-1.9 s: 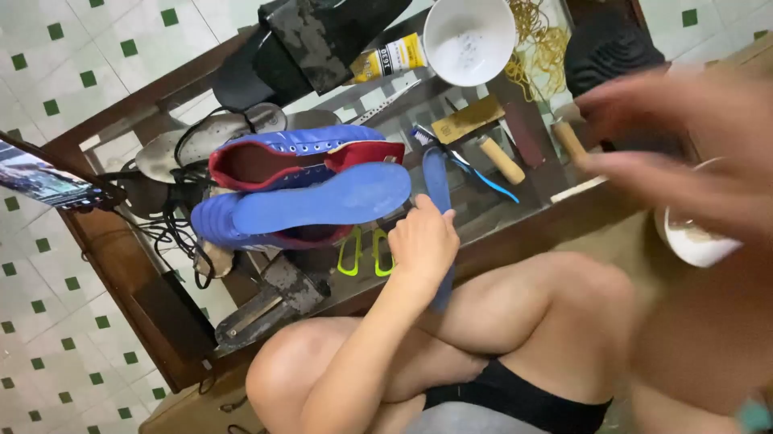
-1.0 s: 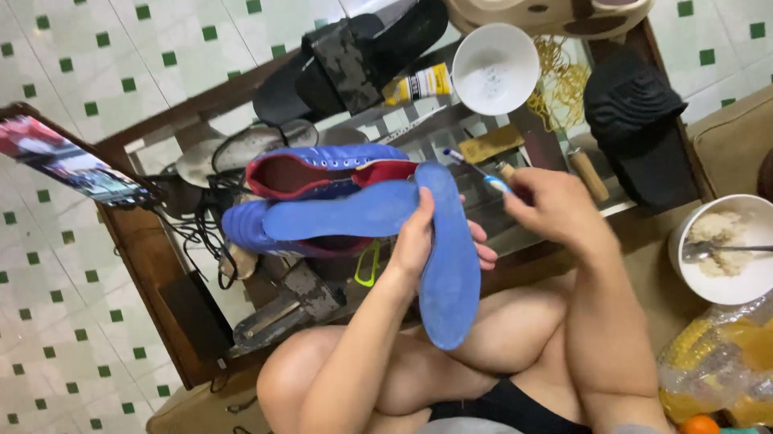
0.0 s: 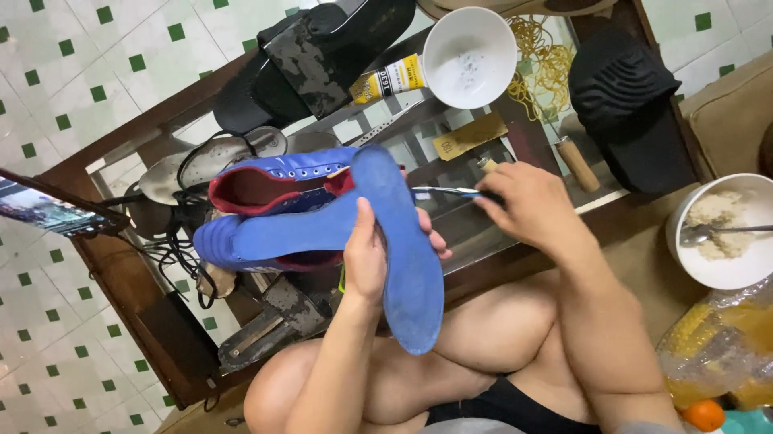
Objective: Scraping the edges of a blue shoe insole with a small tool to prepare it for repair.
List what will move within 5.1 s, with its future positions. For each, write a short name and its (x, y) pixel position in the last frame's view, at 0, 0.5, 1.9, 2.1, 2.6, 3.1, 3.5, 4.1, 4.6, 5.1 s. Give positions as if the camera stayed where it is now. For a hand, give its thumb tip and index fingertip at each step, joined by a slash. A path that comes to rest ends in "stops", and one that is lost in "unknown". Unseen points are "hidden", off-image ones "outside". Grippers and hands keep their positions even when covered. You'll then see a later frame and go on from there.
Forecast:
blue shoe insole: (403, 250) (415, 272) (435, 300) (433, 303) (433, 304) (429, 305) (429, 303) (431, 301) stops
wooden-handled scraping tool: (489, 166) (491, 169) (476, 212) (480, 209) (477, 209) (489, 206) (489, 201) (487, 201) (479, 202) (486, 195)
left hand: (358, 198)/(404, 172) (358, 201)/(439, 196) (418, 229)/(456, 189) (421, 233)/(455, 188) (422, 230)/(463, 194) (421, 226)/(458, 195) (421, 226)/(460, 197) (418, 225)/(474, 241) (416, 216)/(481, 221) (417, 221)/(474, 233)
right hand: (482, 202)/(486, 191) (492, 174)/(497, 178) (501, 216)/(489, 215) (512, 206)/(493, 208) (510, 202)/(489, 208) (529, 214)/(505, 198) (532, 214)/(506, 196) (524, 206)/(502, 194) (518, 198)/(490, 203) (523, 191)/(496, 194)

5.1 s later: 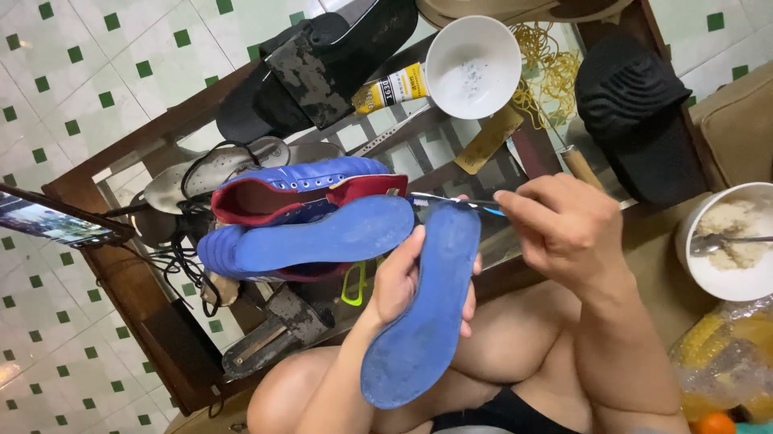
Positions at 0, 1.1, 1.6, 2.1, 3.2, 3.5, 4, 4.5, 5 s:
wooden-handled scraping tool: (486, 203) (487, 201) (493, 200) (490, 203) (491, 209) (491, 210) (493, 211) (500, 210) (491, 210)
left hand: (417, 227)/(475, 238) (419, 218)/(479, 271) (425, 220)/(483, 237) (427, 221)/(473, 200) (433, 225)/(485, 271) (431, 223)/(483, 274) (431, 225)/(484, 281) (426, 228)/(480, 224) (424, 225)/(478, 270)
right hand: (524, 197)/(496, 200) (529, 194)/(497, 198) (532, 196)/(506, 202) (530, 197)/(504, 205) (532, 216)/(507, 201) (533, 219)/(508, 201) (538, 223)/(511, 199) (544, 220)/(519, 199) (537, 218)/(509, 200)

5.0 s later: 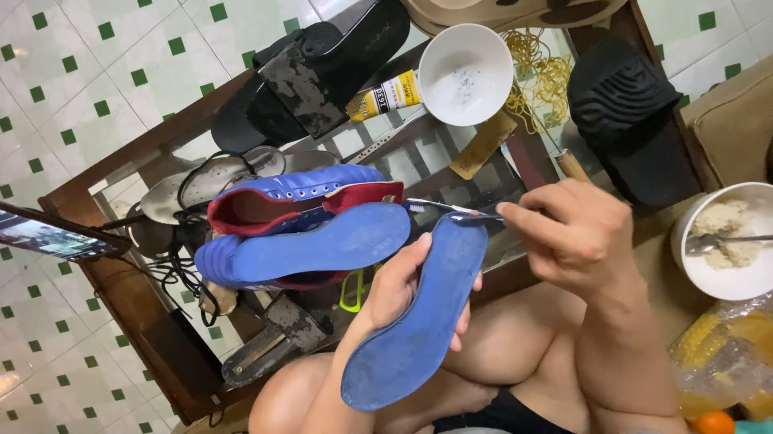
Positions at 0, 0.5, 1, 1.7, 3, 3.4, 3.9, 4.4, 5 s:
blue shoe insole: (430, 312) (430, 311) (431, 314) (429, 312) (440, 301) (448, 299) stops
wooden-handled scraping tool: (487, 217) (480, 218) (483, 220) (486, 217) (487, 214) (473, 232) stops
left hand: (420, 233)/(475, 277) (421, 232)/(476, 281) (424, 236)/(479, 253) (422, 237)/(471, 267) (420, 231)/(458, 204) (421, 237)/(451, 195) (422, 239)/(450, 197) (424, 238)/(457, 201) (426, 238)/(459, 203)
right hand: (532, 225)/(505, 207) (522, 226)/(497, 208) (524, 229)/(501, 212) (529, 223)/(505, 207) (510, 212)/(494, 212) (495, 243)/(486, 234) (492, 244)/(480, 229) (496, 241)/(478, 230) (499, 235)/(488, 249)

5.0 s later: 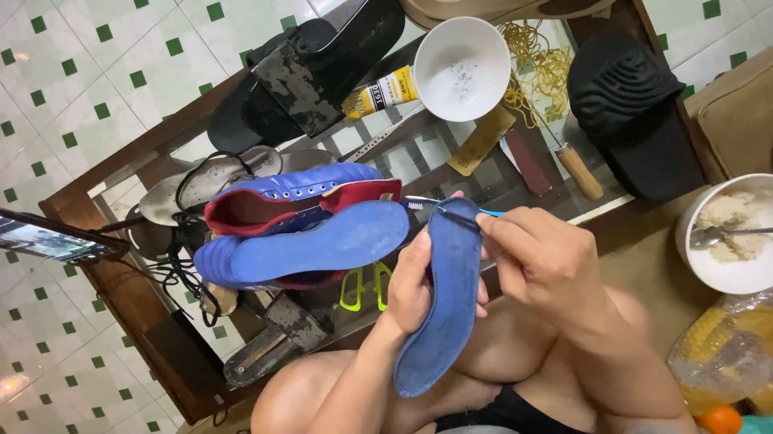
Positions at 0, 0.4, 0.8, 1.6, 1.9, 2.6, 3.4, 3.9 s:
blue shoe insole: (449, 298) (451, 301) (446, 317) (446, 323) (466, 318) (469, 316) stops
wooden-handled scraping tool: (469, 223) (507, 205) (465, 213) (467, 231) (468, 224) (477, 235) stops
left hand: (422, 235)/(457, 198) (425, 238)/(463, 201) (431, 238)/(473, 211) (431, 243)/(453, 261) (449, 259)/(457, 239) (447, 259)/(454, 251) stops
right hand: (496, 230)/(486, 245) (521, 207)/(508, 211) (494, 215)/(479, 211) (492, 227)/(474, 217) (493, 227)/(477, 213) (496, 239)/(485, 226) (492, 242)/(480, 224) (499, 252)/(482, 225)

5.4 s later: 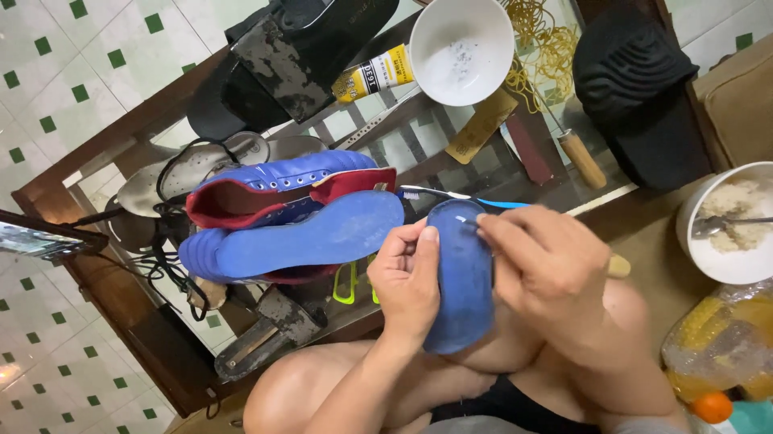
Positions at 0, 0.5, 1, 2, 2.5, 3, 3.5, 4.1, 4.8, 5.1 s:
blue shoe insole: (463, 278) (463, 296) (459, 289) (459, 286) (456, 286) (461, 288) (456, 282) stops
wooden-handled scraping tool: (475, 224) (457, 227) (456, 229) (457, 218) (454, 223) (459, 220) (453, 230) (459, 224) stops
left hand: (427, 231)/(434, 225) (436, 234)/(442, 232) (434, 241)/(444, 237) (435, 240)/(443, 236) (433, 239)/(442, 235) (437, 241)/(446, 236) (434, 242)/(441, 233) stops
right hand: (500, 220)/(474, 224) (470, 236)/(458, 227) (473, 248)/(462, 221) (476, 232)/(463, 214) (473, 242)/(460, 216) (478, 233)/(466, 215) (474, 251)/(458, 225) (479, 246)/(463, 219) stops

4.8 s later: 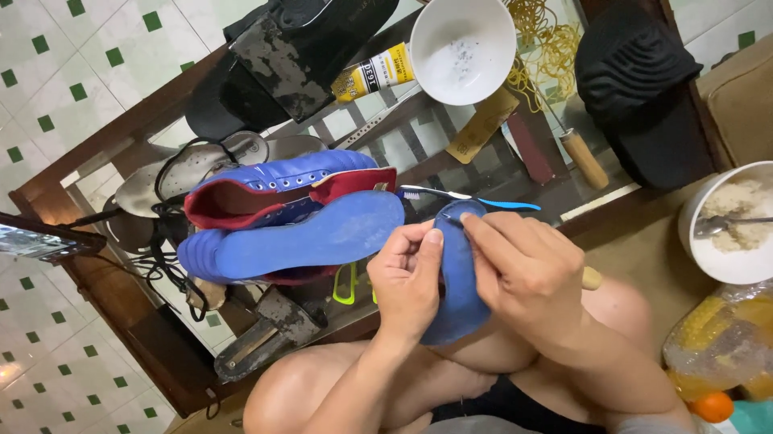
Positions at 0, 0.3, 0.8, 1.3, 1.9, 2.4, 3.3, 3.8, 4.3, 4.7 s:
blue shoe insole: (459, 276) (460, 277) (453, 275) (458, 276) (454, 277) (455, 267) (451, 268) (452, 264) stops
right hand: (477, 243)/(464, 217) (477, 243)/(464, 217) (474, 252)/(458, 226) (477, 243)/(464, 220) (473, 247)/(459, 225) (468, 222)/(459, 217) (469, 230)/(456, 221) (467, 225)/(454, 217) (474, 218)/(461, 215) (471, 219)/(459, 217)

